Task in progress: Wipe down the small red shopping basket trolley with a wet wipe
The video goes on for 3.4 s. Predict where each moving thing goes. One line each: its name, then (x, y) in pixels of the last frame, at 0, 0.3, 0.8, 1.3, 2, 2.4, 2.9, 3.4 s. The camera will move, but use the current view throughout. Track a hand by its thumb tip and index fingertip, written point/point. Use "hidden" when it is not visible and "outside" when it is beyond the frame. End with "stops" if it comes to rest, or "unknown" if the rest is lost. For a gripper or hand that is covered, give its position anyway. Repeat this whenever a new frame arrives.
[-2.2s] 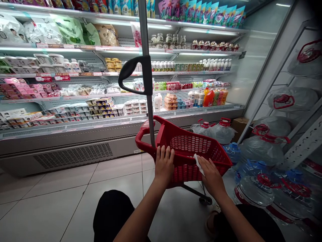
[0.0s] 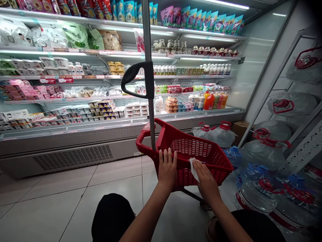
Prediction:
white wet wipe: (194, 169) (178, 171) (194, 168) (195, 169) (191, 167) (182, 171) (200, 168) (204, 169)
left hand: (174, 165)/(175, 151) (175, 162)/(177, 149) (175, 164)/(175, 154) (171, 165)/(175, 149) (173, 166)/(177, 150) (177, 165)/(179, 151) (179, 168)/(182, 157) (173, 166)/(177, 153)
right hand: (203, 179)/(193, 161) (183, 173)/(176, 157) (200, 175)/(192, 160) (204, 178)/(195, 162) (200, 177)/(191, 161) (188, 173)/(182, 158) (203, 175)/(199, 160) (208, 176)/(203, 161)

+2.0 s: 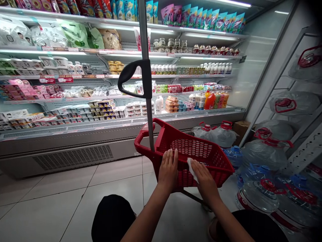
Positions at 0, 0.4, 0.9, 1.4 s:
white wet wipe: (192, 168) (183, 172) (201, 169) (205, 170)
left hand: (173, 167)/(177, 150) (178, 166)/(180, 151) (179, 168)/(183, 157) (173, 166)/(178, 154)
right hand: (201, 178)/(192, 162) (189, 174)/(183, 158) (204, 175)/(199, 160) (209, 176)/(204, 161)

